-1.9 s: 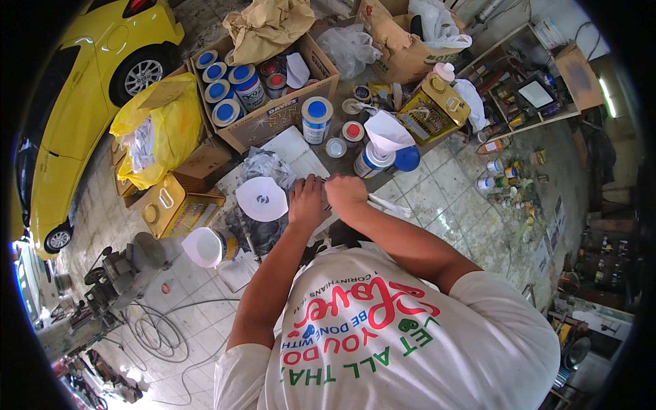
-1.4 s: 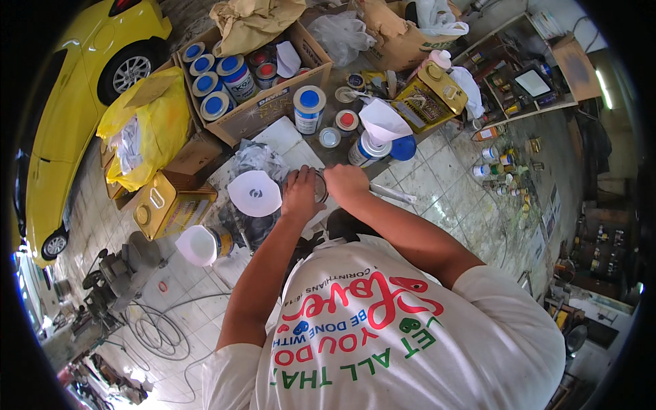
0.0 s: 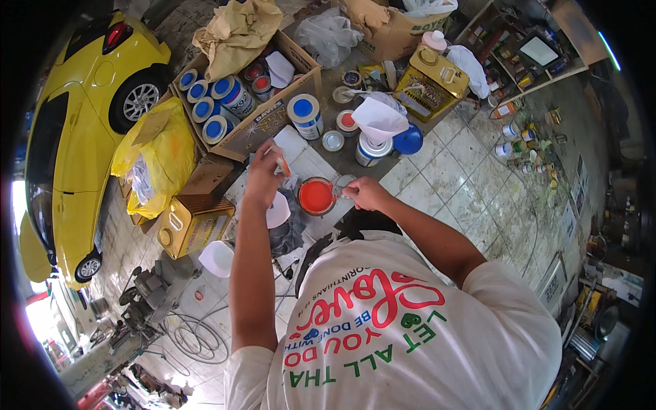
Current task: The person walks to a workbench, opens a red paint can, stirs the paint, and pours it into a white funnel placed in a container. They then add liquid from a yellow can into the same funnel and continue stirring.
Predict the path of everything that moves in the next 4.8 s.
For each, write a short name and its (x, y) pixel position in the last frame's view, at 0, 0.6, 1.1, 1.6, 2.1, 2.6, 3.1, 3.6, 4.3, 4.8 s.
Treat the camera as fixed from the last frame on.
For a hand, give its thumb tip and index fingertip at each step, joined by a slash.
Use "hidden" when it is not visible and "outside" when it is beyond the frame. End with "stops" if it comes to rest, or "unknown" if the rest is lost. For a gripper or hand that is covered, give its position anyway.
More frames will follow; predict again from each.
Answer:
round paint can lid: (280, 162) (273, 151) stops
metal stirring stick: (345, 191) (377, 182) (332, 186) (332, 178) (330, 182) (334, 179) (334, 174) (329, 181) (326, 183) (337, 191)
left hand: (282, 150)/(273, 143) (299, 230)/(297, 216) (334, 213)/(291, 192) (338, 210)/(301, 185) stops
right hand: (343, 192)/(348, 195) (368, 181)/(371, 172) (319, 191)/(321, 184) (315, 185)/(318, 179) (316, 190)/(316, 185) (320, 189)/(322, 185) (322, 184)/(323, 180) (315, 191)/(316, 187) (311, 196)/(309, 190) (322, 205)/(324, 197)

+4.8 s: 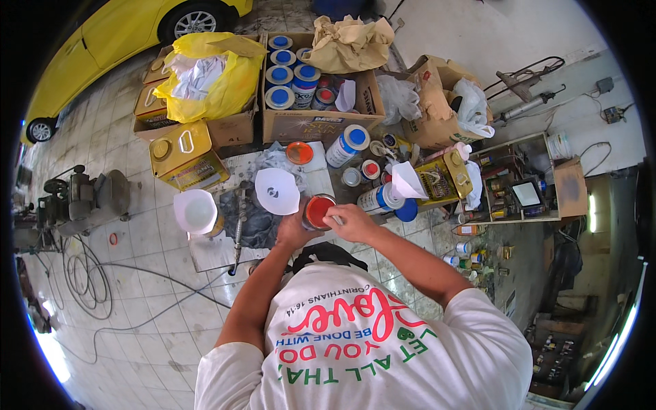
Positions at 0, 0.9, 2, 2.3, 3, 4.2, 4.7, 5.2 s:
metal stirring stick: (335, 218) (376, 213) (373, 213) (349, 212) (343, 216) hidden hidden (324, 195)
yellow rectangular thinner can: (187, 157) (187, 157) (187, 157) (187, 157) (184, 157) (400, 275) (403, 266) (383, 234)
left hand: (322, 236)/(307, 197) (247, 283)/(247, 279) (148, 202)/(134, 176) (171, 185)/(140, 152) (180, 178)/(160, 143) (376, 320)/(388, 213) (346, 228)/(375, 224) (336, 188)/(336, 183)
right hand: (324, 221)/(326, 216) (406, 211)/(397, 212) (409, 218)/(395, 215) (357, 206)/(351, 205) (344, 264)/(348, 261) (433, 314)/(422, 243) (404, 294)/(435, 258) (380, 264)/(417, 232)

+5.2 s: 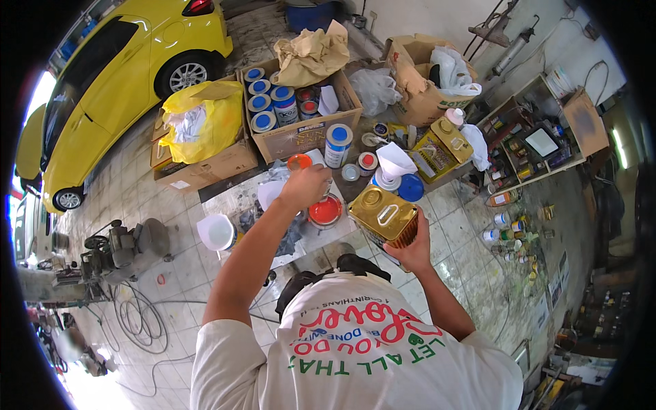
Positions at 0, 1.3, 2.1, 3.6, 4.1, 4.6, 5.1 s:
yellow rectangular thinner can: (384, 216) (376, 220) (380, 218) (293, 159) (187, 182) (208, 186) (212, 185)
left hand: (326, 185)/(325, 180) (316, 186)/(314, 181) (321, 186)/(320, 180) (153, 258)/(154, 254) (210, 337)/(190, 329) (215, 333)/(197, 324) (268, 293)/(263, 289)
right hand: (387, 246)/(416, 206) (377, 246)/(401, 205) (382, 245)/(401, 199) (317, 212)/(354, 125) (198, 192)/(195, 140) (220, 197)/(220, 155) (287, 213)/(295, 196)

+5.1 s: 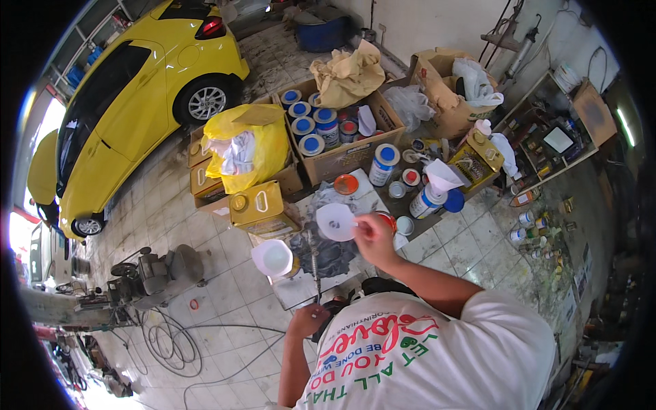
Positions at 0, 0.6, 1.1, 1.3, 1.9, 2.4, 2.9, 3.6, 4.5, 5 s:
metal stirring stick: hidden (360, 228) (368, 231) (393, 219) (394, 213) (393, 219) (393, 213) stops
left hand: (327, 313)/(320, 309) (386, 252)/(363, 233) (385, 255)/(362, 232) (389, 252)/(359, 225) (391, 246)/(362, 221) stops
right hand: (351, 234)/(357, 216) (367, 233)/(364, 218) (374, 239)/(373, 232) (389, 223)/(388, 219) (387, 217)/(387, 214) (388, 219)/(389, 219) (386, 216)/(387, 215) (385, 218)/(386, 216) stops

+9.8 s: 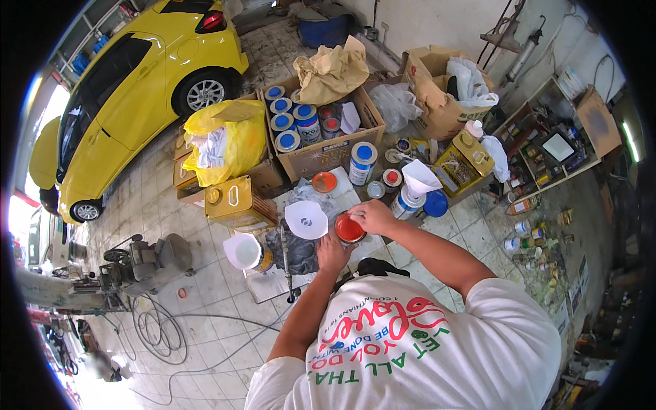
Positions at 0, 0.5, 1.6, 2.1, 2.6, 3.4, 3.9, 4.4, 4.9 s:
red paint can: (350, 228) (348, 228) (348, 227) (349, 228) (349, 228) (347, 225) (338, 198) (325, 195) (321, 193)
metal stirring stick: (357, 215) (358, 220) (372, 211) (392, 207) (376, 215) (368, 210) (352, 172) (325, 175) (322, 173)
white paper strainer funnel: (306, 219) (306, 219) (306, 219) (306, 219) (306, 219) (293, 232) (315, 228) (319, 218) (318, 218)
metal spray gun: (285, 251) (285, 251) (285, 251) (285, 251) (285, 253) (276, 254) (289, 247) (295, 235) (293, 236)
left hand: (357, 246)/(333, 224) (353, 246)/(331, 225) (349, 247)/(331, 231) (330, 268)/(318, 252) (299, 266)/(286, 256) (282, 248)/(274, 238) (296, 248)/(285, 238) (301, 239)/(290, 227) (300, 237)/(290, 226)
right hand: (352, 219)/(352, 216) (355, 226)/(354, 223) (371, 207)/(372, 209) (406, 199)/(404, 198) (375, 211)/(376, 214) (338, 243)/(355, 207) (340, 217)/(340, 175) (333, 212)/(313, 180) (330, 211)/(309, 177)

